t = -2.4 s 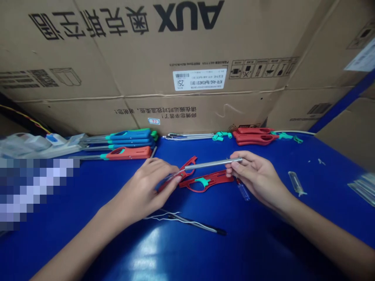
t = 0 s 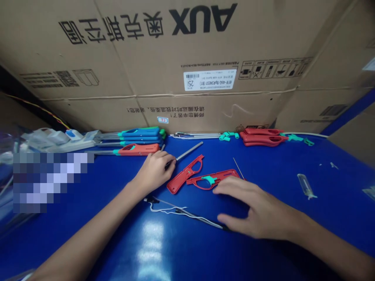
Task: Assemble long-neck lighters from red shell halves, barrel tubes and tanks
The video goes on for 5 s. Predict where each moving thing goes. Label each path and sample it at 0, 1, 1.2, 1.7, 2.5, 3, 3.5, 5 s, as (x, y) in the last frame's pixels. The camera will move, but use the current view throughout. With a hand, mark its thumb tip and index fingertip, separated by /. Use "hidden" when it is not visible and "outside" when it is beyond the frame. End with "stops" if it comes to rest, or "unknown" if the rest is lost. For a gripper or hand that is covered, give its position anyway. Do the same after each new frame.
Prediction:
igniter wire and hose assembly with black nozzle: (189, 215) (193, 202) (194, 201) (193, 194) (196, 188) (191, 207) (185, 209) (193, 212)
bare silver barrel tube: (163, 147) (163, 147) (163, 147) (163, 147) (163, 147) (163, 147) (138, 164) (235, 210)
left hand: (175, 161)/(176, 164) (186, 208)/(183, 207) (187, 206)/(186, 208) (186, 198)/(185, 202) (180, 193)/(191, 189) (177, 213)/(190, 206) (177, 211)/(179, 214) (192, 216)/(195, 220)
right hand: (221, 217)/(213, 198) (228, 207)/(222, 205) (231, 201)/(228, 207) (229, 194)/(226, 198) (229, 183)/(229, 185) (184, 161)/(180, 165) (144, 153)/(144, 158) (219, 214)/(220, 216)

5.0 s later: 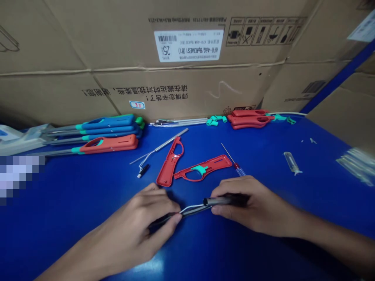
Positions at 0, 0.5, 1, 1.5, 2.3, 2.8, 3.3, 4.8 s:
igniter wire and hose assembly with black nozzle: (183, 212) (186, 216) (178, 195) (178, 194) (178, 196) (178, 196) (178, 199) (175, 220)
bare silver barrel tube: (230, 201) (227, 208) (230, 189) (230, 189) (229, 188) (227, 188) (228, 193) hidden
left hand: (181, 217)/(186, 220) (186, 222)/(193, 216) (168, 203)/(178, 191) (167, 201)/(176, 189) (170, 204)/(179, 192) (169, 204)/(178, 193) (166, 204)/(175, 197) (155, 229)/(167, 230)
right hand: (213, 209)/(214, 211) (209, 215)/(205, 208) (221, 195)/(221, 195) (223, 192)/(224, 194) (223, 191)/(220, 193) (221, 196)/(212, 191) (221, 198)/(212, 194) unknown

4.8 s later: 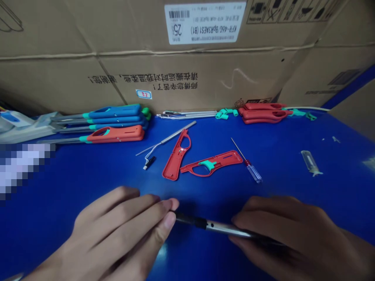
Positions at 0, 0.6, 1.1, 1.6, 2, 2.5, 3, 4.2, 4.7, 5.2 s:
igniter wire and hose assembly with black nozzle: (183, 217) (187, 210) (190, 205) (192, 206) (191, 207) (109, 225) (189, 207) stops
bare silver barrel tube: hidden (243, 230) (237, 220) (230, 204) (228, 204) (220, 212) (226, 201) (220, 202) (228, 200) (221, 200)

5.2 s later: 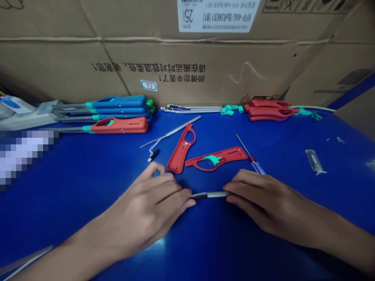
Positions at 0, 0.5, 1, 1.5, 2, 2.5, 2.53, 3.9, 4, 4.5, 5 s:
igniter wire and hose assembly with black nozzle: (196, 196) (196, 198) (196, 199) (197, 199) (197, 197) (196, 193) (196, 193) (189, 182) (189, 180) (188, 181) (188, 184)
bare silver barrel tube: (226, 194) (230, 194) (230, 194) (231, 194) (232, 193) (227, 191) (227, 191) (242, 177) (243, 177) (247, 178) (247, 179)
left hand: (190, 203)/(196, 199) (192, 202)/(192, 211) (193, 202)/(189, 213) (192, 203)/(195, 207) (189, 204)/(197, 199) (188, 202)/(195, 191) (188, 202)/(195, 191) (180, 193)/(190, 173) (178, 191)/(190, 172) (179, 188)/(189, 172) (175, 185)/(181, 188)
right hand: (233, 201)/(226, 200) (233, 202)/(224, 197) (233, 201)/(224, 197) (233, 200)/(225, 196) (232, 199)/(225, 194) (232, 196)/(223, 193) (232, 196)/(223, 193) (244, 183)/(234, 180) (243, 183)/(233, 180) (243, 183)/(236, 180) (246, 181)/(240, 184)

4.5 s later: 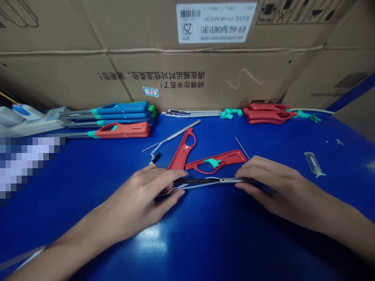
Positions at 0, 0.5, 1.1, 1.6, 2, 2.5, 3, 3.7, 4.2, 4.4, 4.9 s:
igniter wire and hose assembly with black nozzle: (189, 183) (189, 187) (187, 190) (188, 183) (187, 179) (186, 182) (191, 189) (202, 200) (200, 202) (203, 201) (203, 203)
bare silver barrel tube: (246, 181) (245, 182) (245, 184) (246, 182) (247, 179) (245, 179) (241, 185) (230, 198) (233, 199) stops
left hand: (180, 190)/(190, 175) (176, 188)/(181, 190) (184, 205)/(178, 193) (175, 186)/(182, 183) (172, 183)/(176, 181) (173, 185)/(175, 185) (184, 198)/(188, 186) (194, 207)/(203, 207) (191, 211)/(201, 207) (190, 210)/(203, 206) (193, 213)/(205, 211)
right hand: (242, 185)/(235, 183) (245, 184)/(239, 187) (243, 187)/(235, 188) (243, 186)/(237, 185) (243, 183)/(238, 181) (244, 184)/(239, 184) (238, 188)/(233, 189) (230, 202)/(224, 204) (234, 202)/(228, 203) stops

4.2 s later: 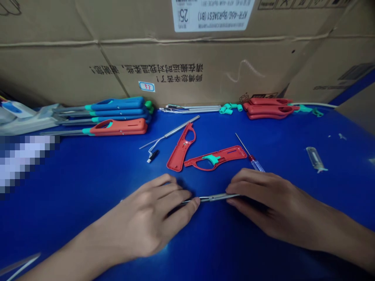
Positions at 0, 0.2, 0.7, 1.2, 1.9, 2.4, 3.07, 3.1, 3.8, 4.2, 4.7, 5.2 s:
igniter wire and hose assembly with black nozzle: (199, 200) (202, 199) (202, 201) (202, 201) (202, 201) (132, 205) (199, 199) (199, 199) (197, 192) stops
bare silver barrel tube: (233, 196) (233, 196) (233, 196) (232, 197) (234, 198) (228, 202) (240, 193) (240, 193) (243, 187) stops
left hand: (189, 210)/(200, 205) (189, 208)/(202, 204) (191, 211)/(204, 209) (191, 210)/(205, 207) (195, 211)/(196, 213) (199, 210)/(205, 217) (187, 208)/(197, 207) (187, 208)/(197, 206) (183, 202)/(194, 196) (180, 200)/(191, 193) (180, 201)/(194, 197) (180, 202)/(194, 198)
right hand: (234, 199)/(227, 201) (235, 200)/(227, 201) (237, 199)/(229, 201) (237, 200)/(229, 202) (235, 201)/(228, 203) (228, 206)/(221, 206) (240, 198)/(233, 197) (240, 198)/(233, 197) (241, 192)/(235, 192) stops

